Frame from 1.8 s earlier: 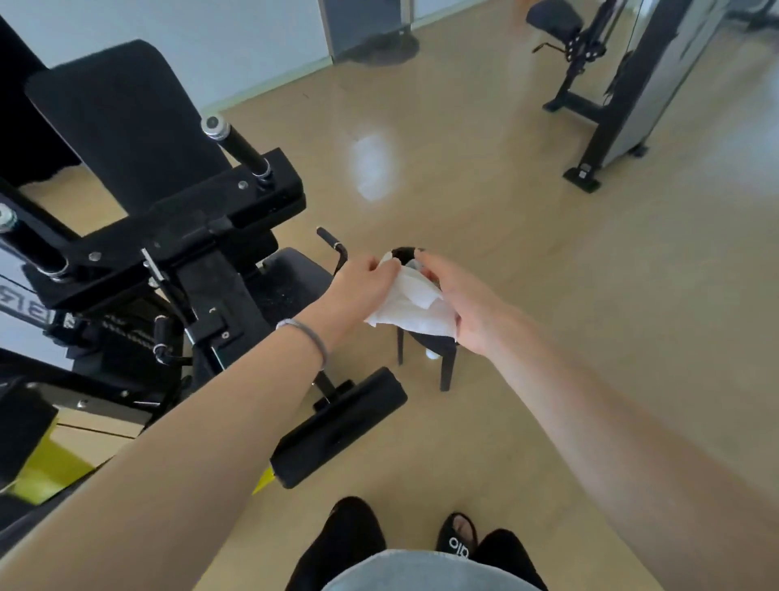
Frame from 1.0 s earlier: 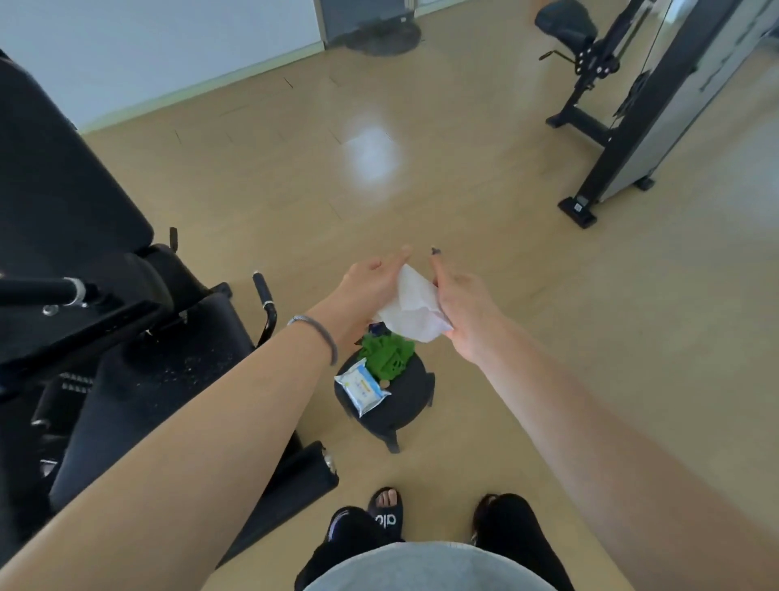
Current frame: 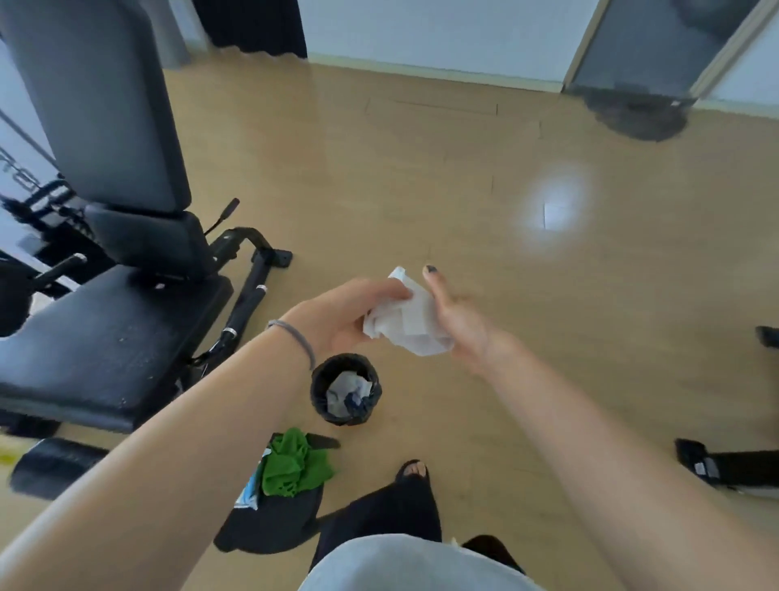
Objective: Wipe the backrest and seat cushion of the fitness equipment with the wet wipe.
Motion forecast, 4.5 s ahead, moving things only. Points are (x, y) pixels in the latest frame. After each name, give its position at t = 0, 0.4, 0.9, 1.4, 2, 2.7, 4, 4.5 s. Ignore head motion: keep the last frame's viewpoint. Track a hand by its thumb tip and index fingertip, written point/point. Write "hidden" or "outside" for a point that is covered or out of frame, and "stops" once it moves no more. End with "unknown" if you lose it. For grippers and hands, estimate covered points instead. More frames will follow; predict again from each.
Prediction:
white wet wipe: (409, 317) (375, 200) (305, 138) (158, 117) outside outside outside outside
black thigh pad with two handles: (12, 296) (12, 296) (12, 296) (12, 296) (12, 296) outside outside outside
left hand: (412, 297)/(409, 308) (372, 172)/(370, 189) (290, 129)/(286, 140) (132, 104)/(134, 119) outside outside outside outside
right hand: (416, 260)/(405, 303) (364, 143)/(364, 191) (292, 97)/(288, 127) (141, 88)/(144, 113) outside outside outside outside

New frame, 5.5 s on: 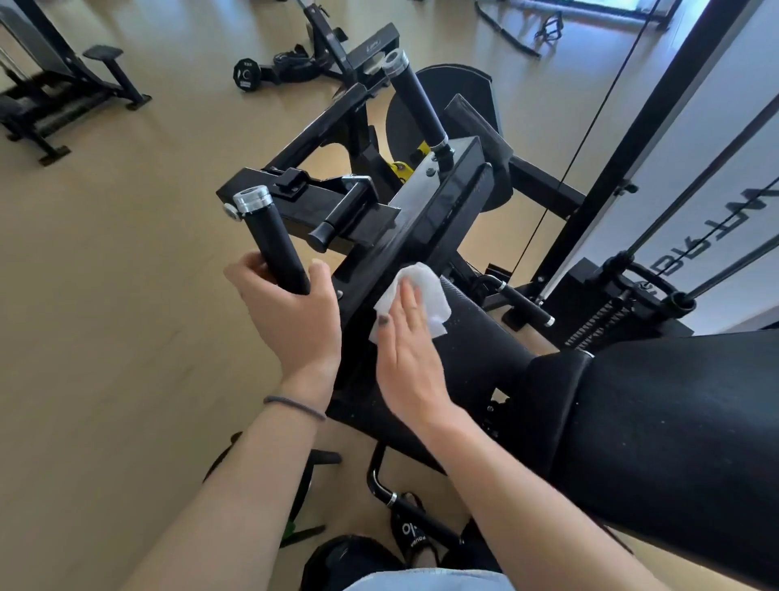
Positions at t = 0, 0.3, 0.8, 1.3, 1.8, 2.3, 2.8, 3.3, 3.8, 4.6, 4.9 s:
white wet wipe: (419, 299) (438, 276) (484, 197) (496, 177) (499, 172) (481, 168) (473, 234) (459, 233) (455, 246) (419, 322) (451, 271)
black thigh pad with two handles: (399, 258) (411, 245) (423, 253) (427, 248) (427, 245) (431, 234) (430, 238) (426, 240) (427, 237) (434, 246) (430, 251)
left hand: (311, 264)/(275, 261) (381, 240)/(367, 241) (408, 199)/(396, 218) stops
right hand: (387, 312)/(401, 281) (400, 293)/(410, 262) (462, 196)/(467, 182) (477, 167)/(482, 161) (480, 158)/(476, 156) (490, 150)/(461, 179) (477, 222)/(433, 231) (452, 233)/(449, 226) (432, 250)/(446, 233) (431, 296)/(387, 300) (473, 251)/(429, 248)

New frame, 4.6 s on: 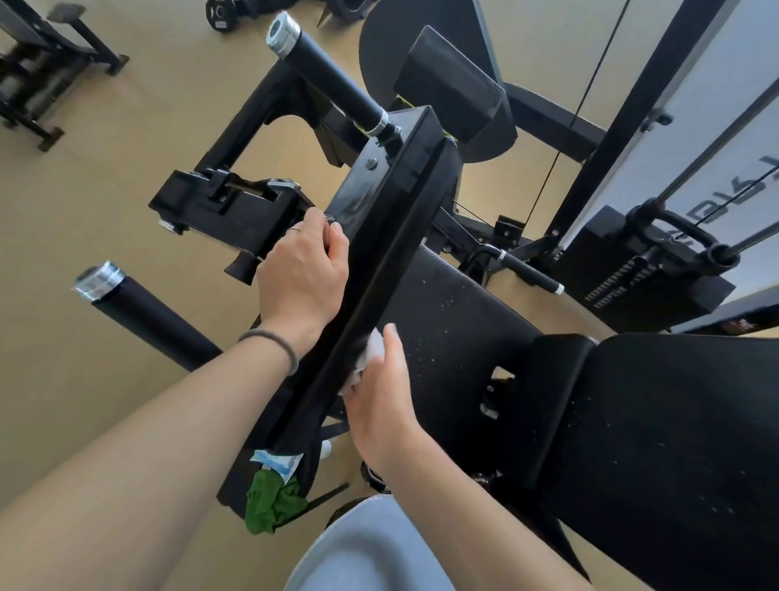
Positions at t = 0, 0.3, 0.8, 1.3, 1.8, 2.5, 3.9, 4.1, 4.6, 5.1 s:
white wet wipe: (369, 353) (408, 284) (370, 356) (322, 435) (322, 421) (362, 338) hidden (310, 442) (337, 432) (366, 420)
black thigh pad with two handles: (369, 274) (365, 282) (342, 309) (331, 321) (346, 319) (347, 311) (336, 304) (333, 306) (324, 315) (342, 311)
left hand: (329, 221)/(322, 241) (328, 222)/(320, 245) (297, 306)/(309, 296) (289, 302)/(314, 296) (290, 303)/(316, 302) (292, 306)/(316, 307) (318, 306)/(313, 291) (315, 307)/(312, 293) (310, 303)/(312, 295) (320, 323)/(313, 295)
right hand: (380, 323)/(332, 329) (428, 263)/(383, 256) (408, 319)/(344, 329) (266, 463)/(301, 412) (243, 483)/(278, 418) (318, 357)/(350, 318) (376, 347)/(315, 357) (365, 379)/(300, 392) (301, 384)/(264, 388) (442, 388)/(369, 415)

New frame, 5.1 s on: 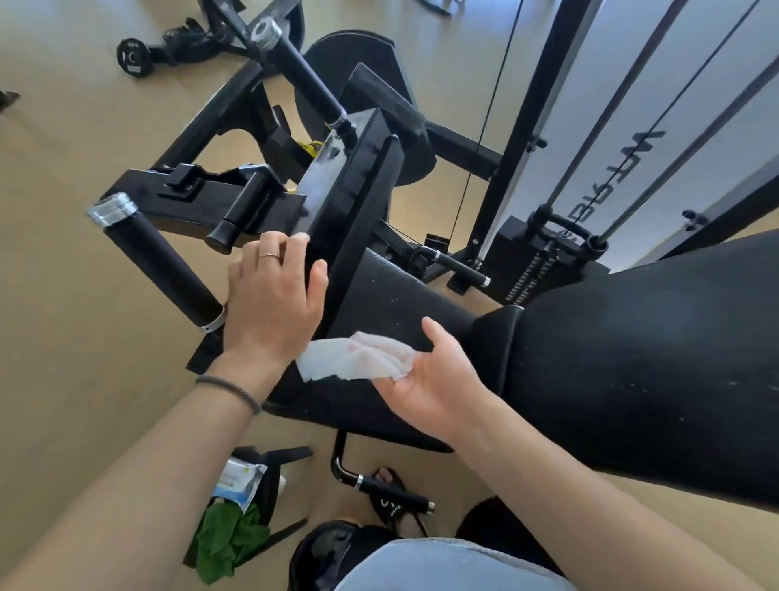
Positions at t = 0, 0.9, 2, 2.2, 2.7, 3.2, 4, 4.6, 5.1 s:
white wet wipe: (357, 357) outside outside outside outside outside outside (774, 263) (672, 341)
black thigh pad with two handles: (341, 238) (279, 256) stops
left hand: (314, 263)/(301, 248) outside outside outside outside outside outside outside (687, 348)/(698, 357)
right hand: (420, 317)/(358, 354) outside outside outside outside outside outside outside (743, 248)/(712, 279)

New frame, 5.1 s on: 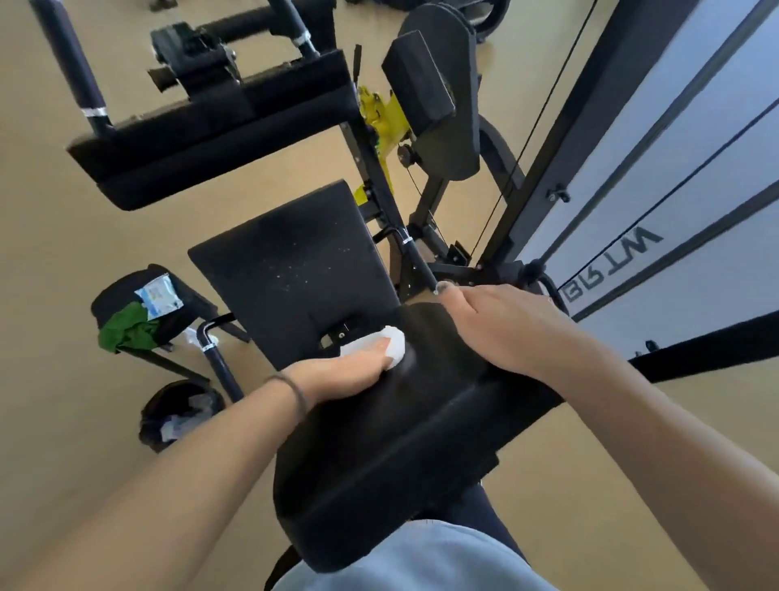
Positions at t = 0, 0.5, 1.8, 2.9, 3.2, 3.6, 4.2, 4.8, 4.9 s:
white wet wipe: (380, 346) (355, 361) (422, 318) (415, 296) (485, 308) (470, 307) (465, 306) (471, 301) (468, 293)
left hand: (388, 361)/(390, 374) (379, 400)/(381, 379) (441, 312)/(437, 315) (445, 285)/(441, 301) (501, 296)/(504, 321) (474, 323)/(459, 335) (467, 311)/(461, 328) (474, 300)/(482, 323) (484, 307)/(489, 331)
right hand: (441, 281)/(446, 318) (419, 325)/(433, 347) (457, 307)/(456, 328) (451, 290)/(444, 313) (517, 270)/(496, 278) (491, 296)/(478, 307) (538, 265)/(515, 247) (509, 272)/(487, 251) (505, 276)/(482, 261)

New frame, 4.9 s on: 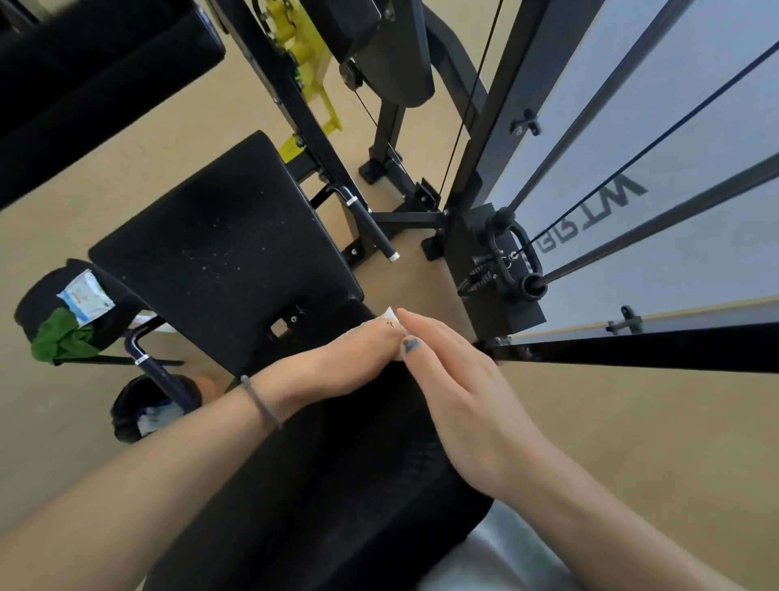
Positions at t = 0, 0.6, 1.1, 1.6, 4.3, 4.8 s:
white wet wipe: (389, 318) (391, 320) (231, 403) (241, 472) (198, 458) (158, 546)
left hand: (408, 337)/(419, 363) (390, 317)/(394, 342) (241, 413)/(247, 395) (246, 478)/(265, 454) outside outside
right hand: (410, 334)/(387, 302) (407, 340)/(384, 304) (267, 376)/(276, 349) (195, 465)/(185, 435) (188, 451)/(212, 451) (185, 505)/(184, 501)

